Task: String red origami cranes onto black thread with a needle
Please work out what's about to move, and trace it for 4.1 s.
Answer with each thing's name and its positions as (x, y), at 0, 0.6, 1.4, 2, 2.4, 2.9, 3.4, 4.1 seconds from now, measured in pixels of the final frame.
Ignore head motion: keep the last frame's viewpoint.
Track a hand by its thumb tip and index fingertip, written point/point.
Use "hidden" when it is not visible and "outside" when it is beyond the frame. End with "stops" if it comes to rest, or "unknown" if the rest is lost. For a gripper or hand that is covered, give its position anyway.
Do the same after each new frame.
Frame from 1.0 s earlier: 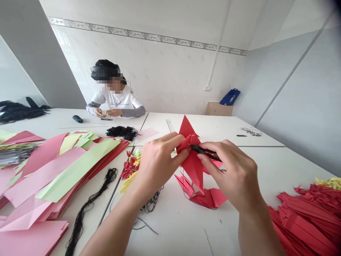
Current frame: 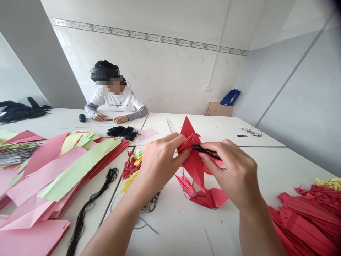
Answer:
black thread snips: (206, 151) (205, 151) (214, 149) (210, 150) (240, 146) (240, 138) (158, 243) (167, 233)
red origami crane: (192, 151) (192, 151) (193, 152) (192, 151) (189, 161) (189, 157) (183, 153) (181, 156)
needle with black thread: hidden hidden hidden hidden (219, 135) (222, 135) (202, 157) (186, 174)
left hand: (184, 148)/(180, 155) (183, 148)/(180, 156) (185, 151)/(182, 157) (186, 151)/(183, 155) (184, 160)/(182, 164) (184, 155)/(179, 159) (179, 152)/(176, 157) (178, 150)/(175, 155)
right hand: (205, 151)/(202, 149) (205, 152)/(201, 149) (211, 149)/(208, 146) (207, 150)/(204, 147) (233, 143)/(236, 137) (231, 137)/(235, 130) (157, 252)/(159, 237) (183, 169)/(186, 178)

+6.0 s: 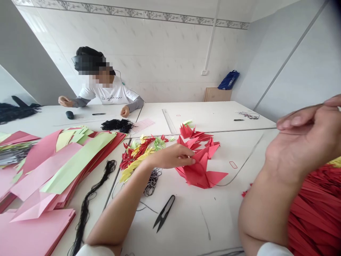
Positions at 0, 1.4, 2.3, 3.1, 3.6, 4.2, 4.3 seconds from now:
red origami crane: (184, 171) (165, 130) (169, 133) (170, 123) (177, 134) (174, 132) (173, 133)
needle with black thread: (256, 148) (192, 132) (179, 139) (183, 158) (186, 163) (190, 162) (188, 162)
left hand: (195, 160)/(188, 169) (158, 124)/(164, 129) (154, 122)/(165, 127) (146, 118)/(155, 114) (178, 134)/(174, 126) (180, 135)/(179, 141) (178, 138)/(175, 140)
right hand: (310, 112)/(307, 111) (195, 128)/(197, 130) (188, 139)/(183, 145) (183, 135)/(183, 138) (187, 136)/(183, 135) (187, 139)/(188, 145) (189, 139)/(190, 146)

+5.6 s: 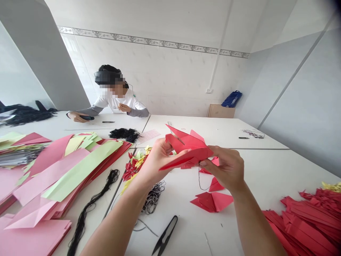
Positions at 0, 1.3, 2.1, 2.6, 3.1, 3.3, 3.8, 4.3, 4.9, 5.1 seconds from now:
black thread snips: (166, 235) (166, 235) (166, 235) (166, 235) (158, 243) (164, 243) (207, 160) (202, 153) stops
red origami crane: (188, 149) (184, 148) (190, 152) (167, 133) (164, 133) (166, 138) (180, 149) (186, 151) stops
needle with black thread: (199, 176) (198, 175) (201, 189) (196, 182) (192, 176) (188, 180) (187, 183) (191, 183) (191, 183) hidden
left hand: (194, 160)/(185, 158) (187, 156)/(181, 161) (194, 151)/(193, 156) (167, 133)/(163, 140) (166, 134)/(159, 141) (165, 136)/(160, 143) (175, 143)/(172, 148) (181, 146)/(180, 152) (182, 145)/(182, 151) (183, 146)/(183, 151)
right hand: (198, 159)/(203, 167) (203, 156)/(201, 153) (204, 152)/(201, 157) (177, 204)/(171, 197) (174, 233)/(165, 234) (174, 237)/(170, 233) (208, 164)/(203, 155) (204, 157)/(202, 150) (205, 159)/(202, 152) (205, 158)/(202, 153)

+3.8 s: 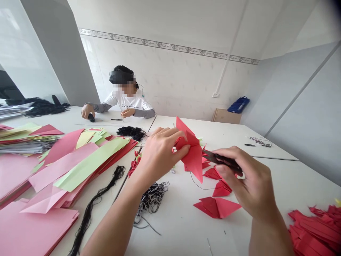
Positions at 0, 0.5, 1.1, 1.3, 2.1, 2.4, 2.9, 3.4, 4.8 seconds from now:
black thread snips: (222, 161) (217, 154) (215, 155) (215, 155) (215, 155) (215, 154) (216, 155) (215, 154) (307, 133)
red origami crane: (191, 149) (200, 151) (200, 152) (200, 152) (200, 152) (200, 152) (200, 153) (201, 152) (192, 174)
needle with black thread: (196, 183) (201, 184) (200, 184) hidden hidden hidden hidden (201, 149) (306, 119)
left hand: (185, 143)/(182, 148) (192, 147)/(190, 152) (193, 146)/(192, 152) (194, 146)/(193, 152) (194, 147)/(191, 153) (193, 147)/(192, 152) (193, 147)/(190, 153) (194, 148)/(191, 152) (186, 166)/(190, 170)
right hand: (220, 166)/(215, 157) (215, 160)/(213, 152) (216, 162)/(213, 154) (216, 161)/(214, 155) (218, 161)/(213, 155) (216, 161)/(213, 154) (217, 160)/(214, 154) (215, 159)/(213, 153) (300, 137)/(292, 135)

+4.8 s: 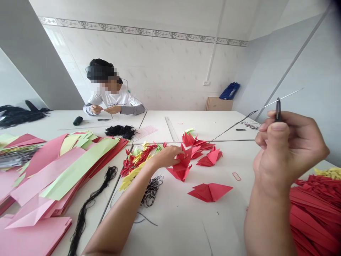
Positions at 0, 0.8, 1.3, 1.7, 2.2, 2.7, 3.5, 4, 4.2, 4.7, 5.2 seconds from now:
black thread snips: (278, 114) (205, 145) (181, 203) (152, 245) (164, 228) stops
red origami crane: (210, 192) (210, 192) (210, 192) (210, 192) (211, 191) (207, 122) (209, 136) (211, 137) (207, 141) stops
needle with black thread: (280, 99) (185, 139) (166, 129) (164, 137) (166, 136) (175, 133) (190, 141) (188, 140) (185, 144) (186, 145) hidden
left hand: (177, 159)/(181, 162) (182, 137)/(186, 141) (165, 132)/(171, 136) (168, 137)/(171, 140) (166, 139)/(171, 141) (167, 138)/(175, 140) (176, 145)/(188, 147) (175, 145)/(186, 147) (183, 146)/(186, 148) (191, 145)/(187, 146) (193, 141)/(189, 139)
right hand: (275, 119)/(268, 117) (200, 146)/(197, 144) (181, 205)/(175, 203) (157, 241)/(157, 237) (203, 193)/(198, 192) (217, 124)/(215, 122) (215, 131)/(218, 134) (219, 134)/(219, 134) (212, 142)/(220, 125) (211, 148)/(219, 133) (209, 142)/(211, 136)

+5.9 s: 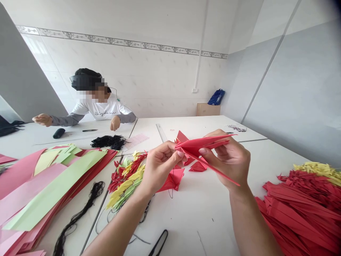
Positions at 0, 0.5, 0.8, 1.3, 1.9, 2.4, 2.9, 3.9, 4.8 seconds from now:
red origami crane: (198, 151) (200, 154) (200, 166) (199, 170) (194, 168) (198, 175) (205, 183) (205, 182) (200, 160)
left hand: (185, 151)/(181, 158) (190, 164)/(184, 167) (179, 159)/(179, 163) (172, 157)/(176, 162) (189, 188)/(182, 179) (189, 181)/(181, 181) (182, 172)/(180, 187) (178, 166)/(173, 180) (186, 169)/(184, 173)
right hand: (199, 148)/(202, 147) (202, 153)/(207, 152) (203, 164)/(206, 165) (210, 165)/(205, 172) (196, 171)/(200, 167) (200, 170)/(204, 170) (215, 168)/(211, 180) (228, 173)/(208, 179) (207, 162)/(208, 160)

